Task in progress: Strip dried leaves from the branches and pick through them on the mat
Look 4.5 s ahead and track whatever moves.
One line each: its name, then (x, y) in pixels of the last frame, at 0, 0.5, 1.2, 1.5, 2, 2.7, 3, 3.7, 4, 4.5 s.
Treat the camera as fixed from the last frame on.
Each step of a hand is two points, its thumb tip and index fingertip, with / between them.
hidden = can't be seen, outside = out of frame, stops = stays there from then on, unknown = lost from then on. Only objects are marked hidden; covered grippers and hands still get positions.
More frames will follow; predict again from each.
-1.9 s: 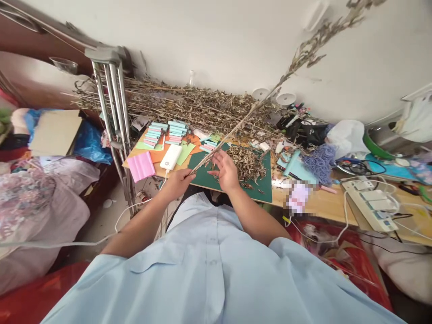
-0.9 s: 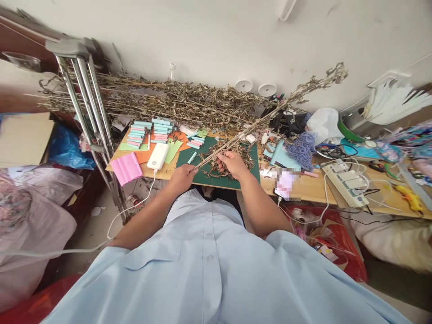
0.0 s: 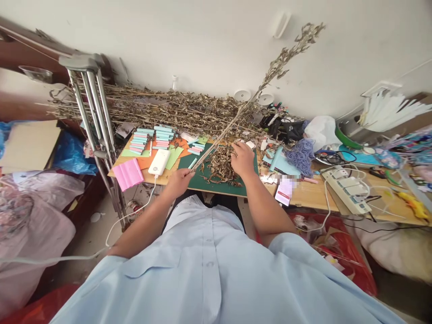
long dried leafy branch: (241, 112) (243, 118) (240, 121) (242, 127) (231, 125) (230, 139) (227, 137) (231, 133) (235, 139) (225, 131)
left hand: (194, 173)/(185, 180) (196, 178)/(187, 185) (189, 184)/(183, 192) (190, 187)/(187, 195) (184, 190)/(183, 196) (192, 187)/(195, 191) (201, 176)/(199, 181) (205, 172)/(201, 177) (207, 175)/(204, 180) (203, 171)/(202, 176)
right hand: (230, 151)/(228, 146) (218, 151)/(218, 157) (232, 148)/(231, 149) (225, 143)/(224, 148) (229, 151)/(229, 154) (212, 159)/(210, 162) (219, 160)/(210, 158) (222, 158)/(223, 157) (231, 146)/(227, 144) (228, 152)/(229, 152)

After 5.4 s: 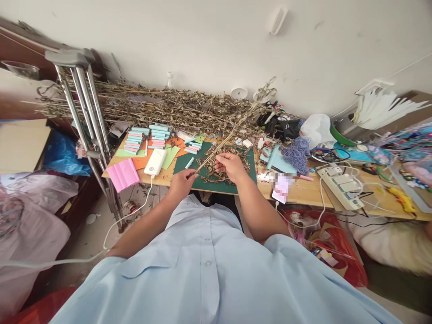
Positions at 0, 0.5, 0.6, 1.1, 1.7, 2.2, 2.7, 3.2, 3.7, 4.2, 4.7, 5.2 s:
long dried leafy branch: (227, 139) (220, 136) (221, 139) (224, 140) (229, 141) (217, 142) (226, 145) (213, 146) (212, 138) (219, 148) (216, 147) (219, 151)
left hand: (197, 175)/(198, 174) (193, 175)/(192, 180) (194, 177)/(192, 182) (193, 185)/(194, 188) (193, 186)/(193, 189) (195, 181)/(191, 188) (195, 186)/(189, 195) (187, 181)/(181, 190) (182, 179)/(176, 188) (187, 186)/(183, 192) (188, 186)/(183, 192) (189, 189)/(185, 195)
right hand: (215, 156)/(217, 160) (228, 153)/(231, 149) (230, 148)/(231, 146) (217, 154)/(217, 155) (229, 142)/(229, 148) (220, 153)/(221, 153) (228, 140)/(228, 148) (213, 160)/(214, 167) (194, 176)/(194, 176) (222, 146)/(222, 153) (229, 147)/(229, 148) (218, 154)/(219, 158)

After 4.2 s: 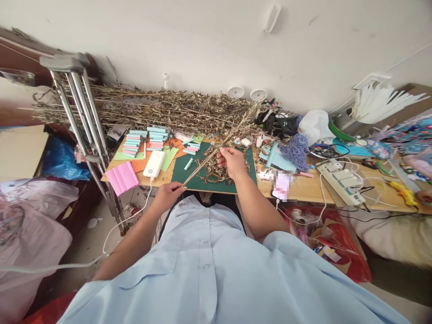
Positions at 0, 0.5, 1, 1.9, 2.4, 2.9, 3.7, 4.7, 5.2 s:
long dried leafy branch: (217, 148) (214, 147) (217, 151) (221, 151) (218, 153) (222, 154) (211, 152) (208, 148) (215, 157)
left hand: (186, 188)/(182, 194) (187, 187)/(183, 194) (189, 190)/(185, 197) (188, 194)/(188, 200) (189, 191)/(190, 197) (190, 196)/(187, 203) (196, 184)/(196, 191) (193, 179)/(195, 186) (199, 183)/(198, 191)
right hand: (220, 146)/(220, 153) (227, 146)/(228, 147) (217, 154)/(217, 158) (229, 143)/(229, 148) (218, 153)/(218, 159) (234, 140)/(230, 145) (210, 162)/(213, 168) (214, 162)/(217, 168) (223, 145)/(221, 153)

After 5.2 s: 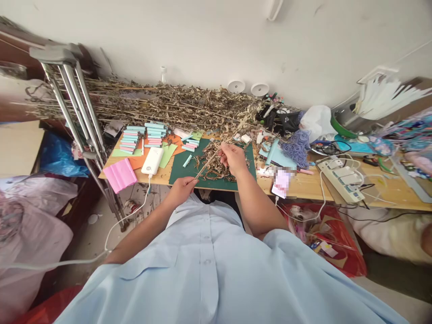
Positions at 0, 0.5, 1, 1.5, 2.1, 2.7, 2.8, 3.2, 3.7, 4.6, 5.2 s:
long dried leafy branch: (215, 154) (207, 148) (213, 156) (213, 159) (210, 152) (211, 158) (209, 155) (206, 154) (212, 156) (215, 157) (212, 161)
left hand: (198, 180)/(197, 189) (195, 177)/(197, 182) (199, 178)/(192, 189) (196, 178)/(196, 186) (195, 176)/(191, 186) (198, 176)/(195, 185) (197, 175)/(194, 185) (197, 177)/(194, 186) (199, 179)/(194, 189) (196, 189)/(197, 193) (195, 192)/(198, 196)
right hand: (222, 142)/(220, 151) (223, 153)/(226, 156) (208, 156)/(210, 164) (211, 158)/(213, 167) (211, 162)/(213, 169) (205, 160)/(208, 166) (204, 163)/(208, 170) (219, 157)/(221, 153) (212, 155)/(214, 164) (229, 142)/(224, 139) (219, 149)/(216, 150)

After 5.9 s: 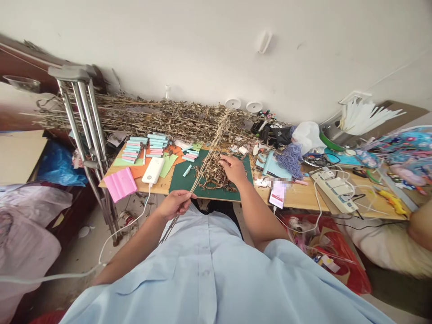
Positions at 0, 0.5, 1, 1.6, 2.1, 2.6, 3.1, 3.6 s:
long dried leafy branch: (206, 163) (215, 168) (211, 167) (212, 167) (210, 167) (211, 169) (210, 171) (205, 170)
left hand: (192, 194)/(195, 198) (196, 198)/(196, 203) (195, 195)/(193, 204) (193, 195)/(189, 204) stops
right hand: (221, 162)/(220, 158) (223, 149)/(227, 158) (218, 155)/(220, 162) (225, 151)/(225, 156) (220, 157)/(220, 162) (232, 148)/(230, 153) (227, 151)/(229, 158) (224, 158)/(226, 159)

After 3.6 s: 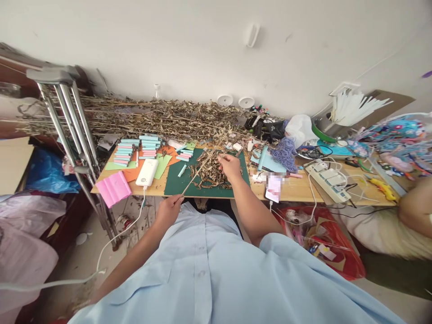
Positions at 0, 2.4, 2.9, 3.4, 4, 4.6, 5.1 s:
small dried twig: hidden hidden hidden hidden hidden (178, 200) (190, 184)
right hand: (218, 156)/(220, 157) (200, 176)/(195, 175) (197, 166)/(193, 165) (215, 190)/(210, 188) (183, 200)/(179, 201) (186, 199)/(184, 198) (192, 178)/(190, 178)

